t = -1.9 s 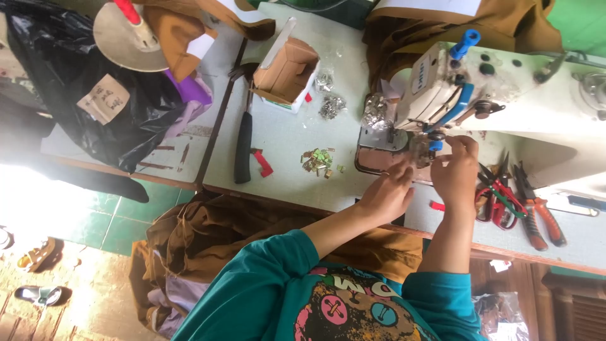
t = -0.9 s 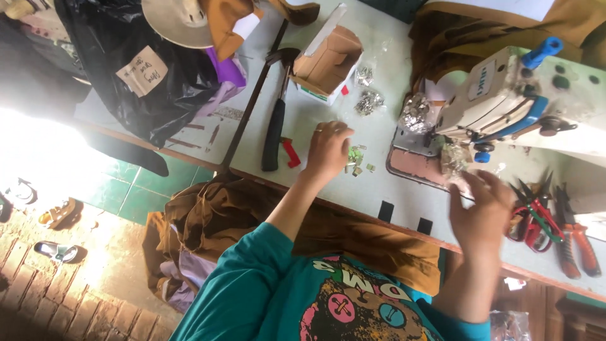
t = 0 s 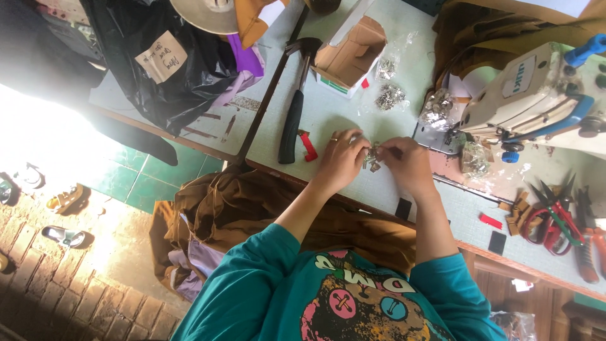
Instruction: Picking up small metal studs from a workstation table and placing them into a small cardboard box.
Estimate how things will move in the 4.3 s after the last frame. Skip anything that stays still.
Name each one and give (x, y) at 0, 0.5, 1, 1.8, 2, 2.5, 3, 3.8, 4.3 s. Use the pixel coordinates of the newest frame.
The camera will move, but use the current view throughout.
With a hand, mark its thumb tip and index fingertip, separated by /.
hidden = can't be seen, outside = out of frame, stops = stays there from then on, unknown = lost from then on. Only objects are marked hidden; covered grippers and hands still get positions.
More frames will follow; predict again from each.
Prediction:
left hand: (364, 153)/(368, 148) (358, 132)/(360, 128) (339, 115)/(347, 131) (348, 129)/(349, 131) (347, 132)/(352, 132) (359, 133)/(359, 133) (357, 145)/(359, 144) (340, 113)/(344, 120) (357, 139)/(362, 137)
right hand: (380, 150)/(380, 148) (388, 146)/(390, 143) (385, 136)/(379, 132) (375, 151)/(373, 151) (373, 139)/(371, 140) (368, 145)/(367, 141) (379, 136)/(375, 135) (368, 129)/(362, 127) (360, 160)/(354, 154)

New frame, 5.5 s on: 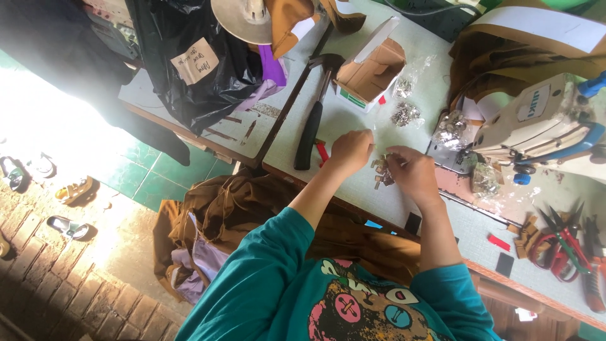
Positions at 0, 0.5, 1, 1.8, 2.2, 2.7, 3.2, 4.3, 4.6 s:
left hand: (369, 146)/(368, 148) (370, 144)/(365, 148) (368, 146)/(368, 148) (377, 136)/(375, 137) (375, 128)/(380, 135) (374, 125)/(378, 135) (373, 161)/(379, 161) (371, 135)/(388, 139) (370, 130)/(394, 134)
right hand: (392, 158)/(389, 152) (395, 156)/(390, 152) (392, 145)/(387, 142) (394, 144)/(389, 139) (395, 136)/(390, 131) (400, 158)/(393, 152) (388, 163)/(385, 158) (397, 150)/(392, 144) (394, 150)/(391, 143)

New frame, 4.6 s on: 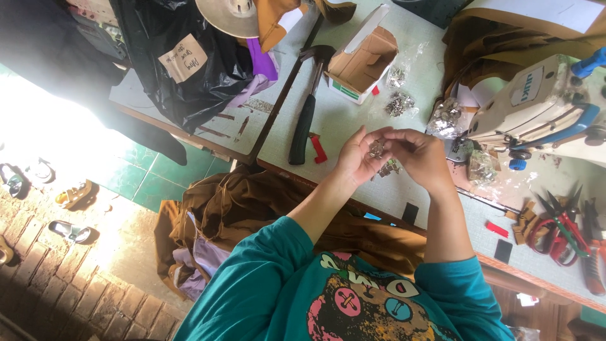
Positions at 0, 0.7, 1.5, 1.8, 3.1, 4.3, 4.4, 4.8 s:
left hand: (364, 124)/(388, 127) (376, 154)/(379, 150) (373, 138)/(382, 136) (382, 132)/(381, 133) (363, 119)/(371, 125) (376, 164)/(382, 159) (377, 164)/(382, 159) (371, 138)/(376, 145)
right hand: (388, 143)/(385, 136) (389, 154)/(384, 148) (385, 138)/(381, 136) (406, 160)/(403, 156) (399, 134)/(395, 132) (395, 164)/(393, 161) (397, 163)/(394, 161) (402, 147)/(398, 147)

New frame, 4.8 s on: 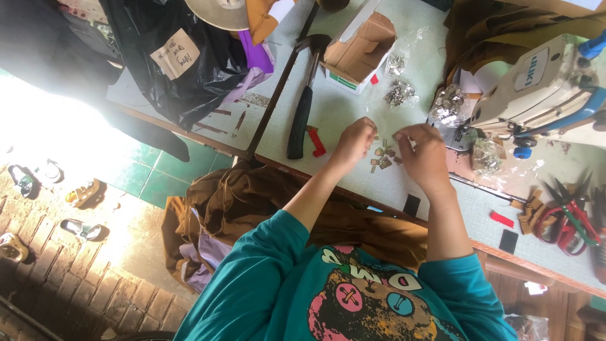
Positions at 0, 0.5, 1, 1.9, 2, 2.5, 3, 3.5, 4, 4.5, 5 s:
left hand: (369, 127)/(375, 134) (361, 110)/(361, 127) (375, 141)/(376, 137) (369, 143)/(373, 143) (369, 141)/(372, 140) (385, 128)/(384, 126) (371, 147)/(374, 147) (358, 130)/(362, 140) (419, 146)/(433, 138) (453, 163)/(466, 157) (474, 169)/(482, 166)
right hand: (402, 136)/(397, 136) (389, 131)/(382, 128) (381, 138)/(380, 135) (390, 146)/(385, 141) (391, 145)/(387, 141) (390, 130)/(389, 128) (429, 28)/(425, 27) (417, 36)/(413, 34) (407, 138)/(394, 130) (454, 156)/(450, 151) (558, 172)/(524, 159)

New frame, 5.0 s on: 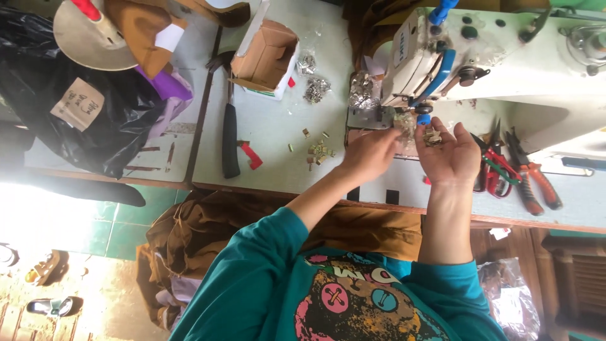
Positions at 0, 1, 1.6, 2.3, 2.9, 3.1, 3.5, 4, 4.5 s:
left hand: (395, 142)/(402, 137) (398, 143)/(408, 133) (290, 153)/(292, 148) (292, 146)/(293, 140) (297, 132)/(301, 125) (303, 135)/(306, 131) (303, 138)/(306, 134) (301, 148)/(304, 139) (302, 142)/(304, 137)
right hand: (462, 126)/(436, 122) (468, 124)/(442, 117) (314, 134)/(307, 127) (302, 128)/(294, 124) (319, 128)/(315, 125) (320, 125)/(315, 123) (325, 122)/(321, 121) (320, 129)/(316, 127) (311, 136)/(311, 133)

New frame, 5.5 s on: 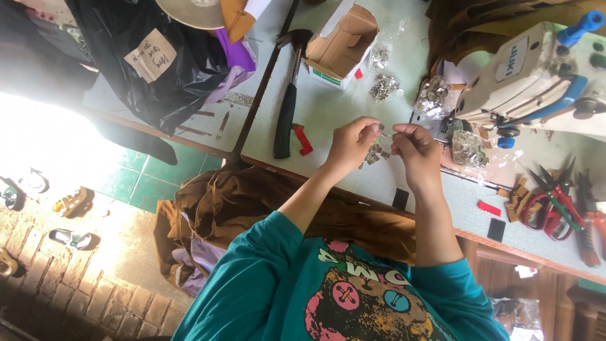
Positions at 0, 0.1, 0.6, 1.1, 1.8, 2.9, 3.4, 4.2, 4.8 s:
left hand: (374, 126)/(380, 123) (378, 127)/(385, 124) (482, 162)/(481, 169) (376, 141)/(387, 125) (376, 146)/(376, 137) (373, 137)/(373, 136) (373, 133)/(375, 119) (350, 149)/(360, 134) (361, 151)/(366, 148)
right hand: (399, 137)/(394, 130) (400, 139)/(396, 134) (399, 153)/(398, 145) (413, 145)/(411, 144) (410, 28)/(402, 25) (387, 137)/(380, 134) (392, 111)/(389, 111) (399, 33)/(395, 27) (381, 149)/(373, 139)

